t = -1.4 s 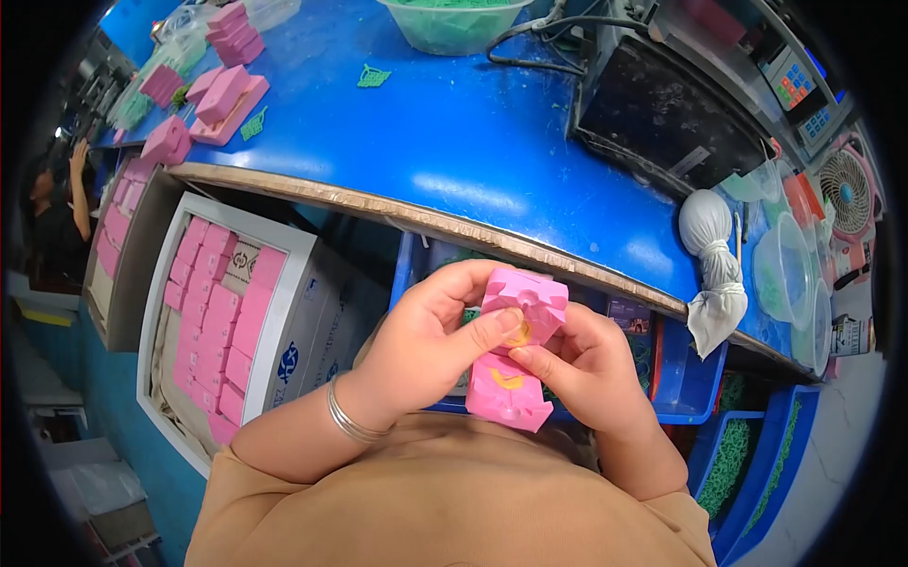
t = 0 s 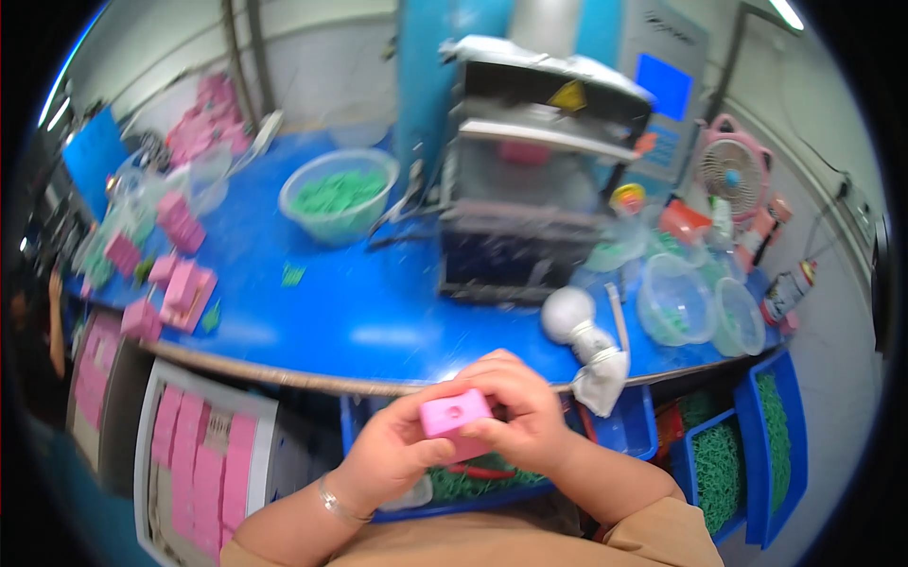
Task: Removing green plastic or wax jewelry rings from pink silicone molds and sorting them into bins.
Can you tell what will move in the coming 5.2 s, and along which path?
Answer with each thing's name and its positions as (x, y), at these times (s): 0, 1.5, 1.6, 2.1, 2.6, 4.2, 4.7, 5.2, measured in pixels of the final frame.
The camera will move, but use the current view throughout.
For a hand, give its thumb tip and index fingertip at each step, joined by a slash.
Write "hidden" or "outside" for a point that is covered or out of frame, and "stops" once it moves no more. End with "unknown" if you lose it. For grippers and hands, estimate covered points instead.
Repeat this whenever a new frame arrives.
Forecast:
pink silicone mold: (457, 422) (441, 385) (458, 388) (415, 372) (466, 420) hidden hidden hidden
pink silicone mold: (524, 150) (502, 352) (500, 370) (353, 309) (353, 309) (236, 441) (218, 414) (216, 414)
clear plastic plate: (518, 191) (499, 404) (486, 411) (449, 423) (474, 425) hidden hidden hidden
left hand: (451, 446)/(460, 384) (461, 439)/(383, 289) (474, 440)/(428, 304) (432, 420)/(411, 352) (462, 459)/(460, 420) (269, 453)/(232, 427) (231, 417)/(216, 411) (225, 469)/(204, 445)
right hand: (457, 430)/(455, 386) (585, 449)/(506, 407) (555, 461)/(487, 419) (495, 493)/(445, 454) (486, 507)/(450, 485) unknown

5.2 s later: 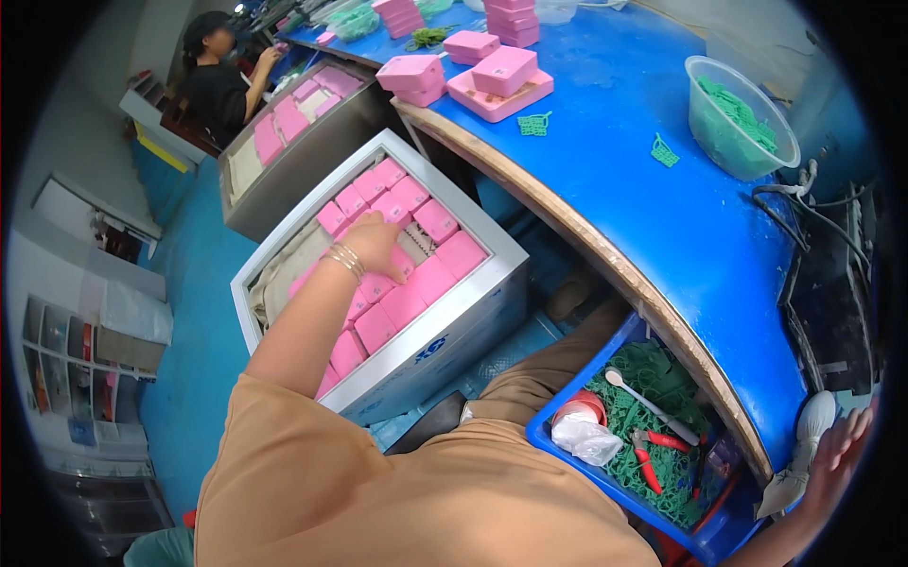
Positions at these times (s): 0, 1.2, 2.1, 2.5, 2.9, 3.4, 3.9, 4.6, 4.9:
pink silicone mold: (394, 264) (653, 459) (680, 461) (654, 510) (670, 463) (651, 454) (652, 434) (672, 435) (675, 429)
pink mold insert with yellow tip: hidden (682, 469) (779, 394) stops
green wax ring: hidden hidden (700, 463) (690, 457) (678, 450) (663, 441) (660, 430) (662, 440) (662, 445)
left hand: (398, 274)/(392, 238) (676, 480)/(677, 445) (646, 530)/(710, 429) (652, 535)/(674, 468) (686, 460)/(698, 430) (665, 360)/(695, 409) (647, 329)/(693, 397) (685, 450)/(667, 414) (671, 455)/(660, 419)

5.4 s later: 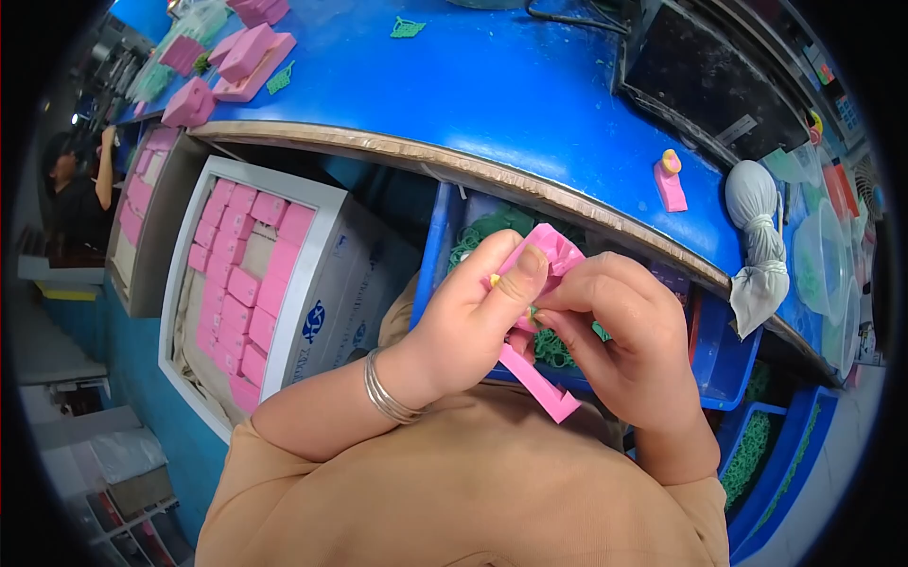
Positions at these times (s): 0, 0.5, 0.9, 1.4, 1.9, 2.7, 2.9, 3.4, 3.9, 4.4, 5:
pink silicone mold: (539, 312) (548, 316) (545, 317) (541, 314) (537, 94) stops
green wax ring: (533, 312) (546, 322) (546, 322) (563, 317) (638, 248) (562, 263) (586, 332) (572, 311) (576, 304) (578, 300) (591, 310)
left hand: (526, 244)/(557, 262) (545, 257)/(553, 290) (542, 257)/(556, 290) (524, 248)/(554, 263) (534, 138)/(512, 60) (558, 286)/(563, 282) (575, 315)/(583, 304) (551, 317)/(564, 305) (563, 326)/(566, 312) (563, 324)/(571, 305) (558, 324)/(576, 309)
right hand: (553, 318)/(560, 305) (562, 328)/(575, 317) (562, 332)/(571, 317) (576, 325)/(589, 310) (670, 278)/(639, 221) (580, 306)/(554, 308) (568, 296)/(557, 325) (589, 322)/(588, 302) (594, 318)/(588, 308) (588, 315)/(590, 299) (584, 307)/(587, 291)

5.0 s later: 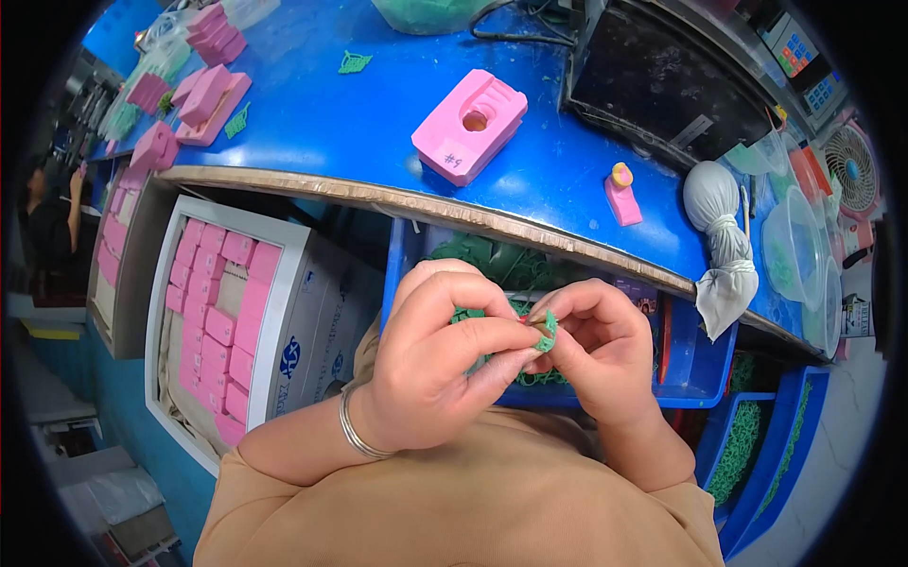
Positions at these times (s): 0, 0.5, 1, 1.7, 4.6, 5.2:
pink silicone mold: (470, 126) (470, 126) (470, 126) (470, 126) (498, 320) (509, 311)
pink mold insert with yellow tip: (621, 196) (621, 196) (621, 196) (621, 196) (621, 196) (620, 244)
left hand: (515, 349)/(528, 335) (518, 353)/(530, 336) (512, 348)/(524, 325) (514, 345)/(517, 290) (501, 296)/(530, 281) (478, 307)/(507, 253)
right hand: (540, 330)/(542, 314) (537, 334)/(544, 312) (539, 332)/(548, 315) (542, 340)/(556, 326) (719, 237)/(740, 203) (612, 264)/(622, 249)

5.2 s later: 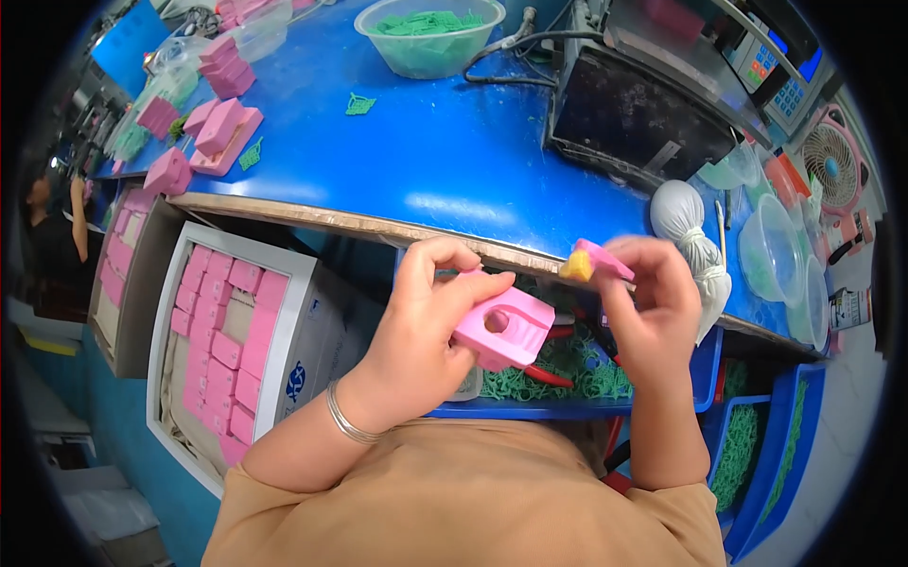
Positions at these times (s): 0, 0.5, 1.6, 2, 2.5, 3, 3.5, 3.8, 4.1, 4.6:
pink silicone mold: (675, 17) (675, 17) (675, 17) (675, 17) (675, 17) (675, 17) (675, 17) (675, 17) (677, 16) (615, 233)
pink silicone mold: (501, 325) (493, 373) (508, 363) (498, 374) (507, 330) (506, 333) (518, 359) (449, 205) (423, 212) (560, 228)
pink mold insert with yellow tip: (596, 262) (518, 350) hidden hidden hidden hidden hidden hidden hidden hidden
clear plastic plate: (678, 57) (678, 57) (678, 57) (678, 57) (678, 57) (678, 57) (678, 57) (678, 57) (681, 64) (570, 304)
left hand: (474, 326)/(497, 276) (472, 352)/(504, 320) (499, 342)/(488, 322) (504, 336)/(504, 322) (499, 327)/(510, 286) (515, 363)/(521, 294) (518, 390)/(536, 325) (470, 258)/(468, 167) (421, 271)/(439, 159) (565, 330)/(558, 117)
right hand: (590, 281)/(598, 266) (522, 384)/(538, 341) (490, 369)/(495, 327) (485, 391)/(504, 348) (521, 360)/(547, 327) (517, 352)/(546, 329) (511, 388)/(536, 334) (663, 226)/(654, 165) (753, 126)/(704, 121) (641, 384)/(577, 300)

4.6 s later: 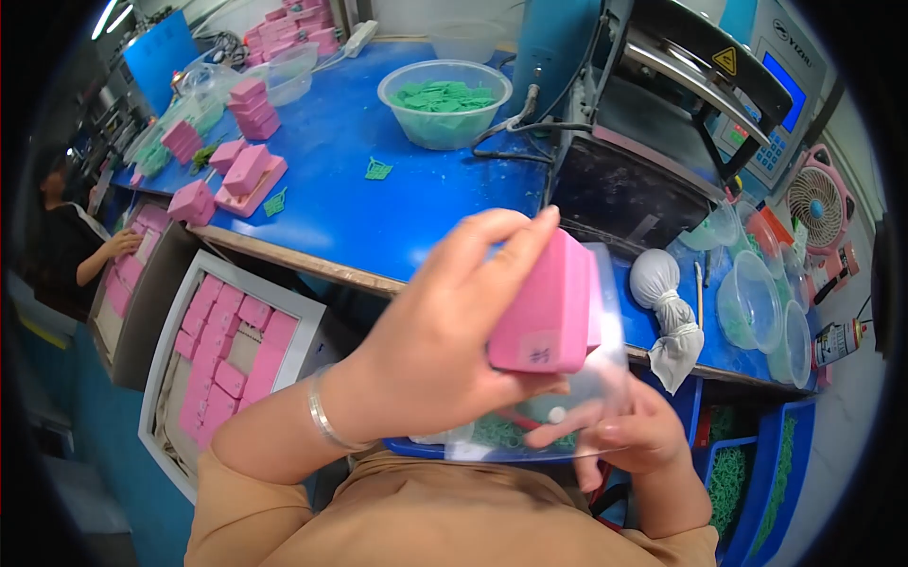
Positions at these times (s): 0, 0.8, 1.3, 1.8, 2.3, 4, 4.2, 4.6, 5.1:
pink silicone mold: (592, 305) (453, 244) (456, 246) (461, 247) (467, 246) (244, 334) stops
pink silicone mold: (543, 305) (532, 364) (675, 196) (694, 163) (676, 108) hidden hidden hidden hidden
pink silicone mold: (230, 378) (230, 378) (230, 378) (230, 378) (230, 378) (234, 381) (233, 357) (443, 378) (454, 409)
clear plastic plate: (553, 361) (539, 368) (629, 296) (673, 252) (682, 160) hidden hidden hidden hidden
left hand: (547, 383)/(549, 213) (508, 405)/(532, 398) (479, 285)/(445, 208) (481, 279)/(455, 215) (481, 277)/(457, 212) (238, 384)/(221, 367) (248, 375)/(227, 352) (450, 410)/(444, 346) (485, 448)/(485, 384)
right hand: (613, 429)/(561, 357) (527, 454)/(503, 415) (713, 422)/(664, 320) (774, 354)/(715, 273) (763, 225)/(715, 180) unknown

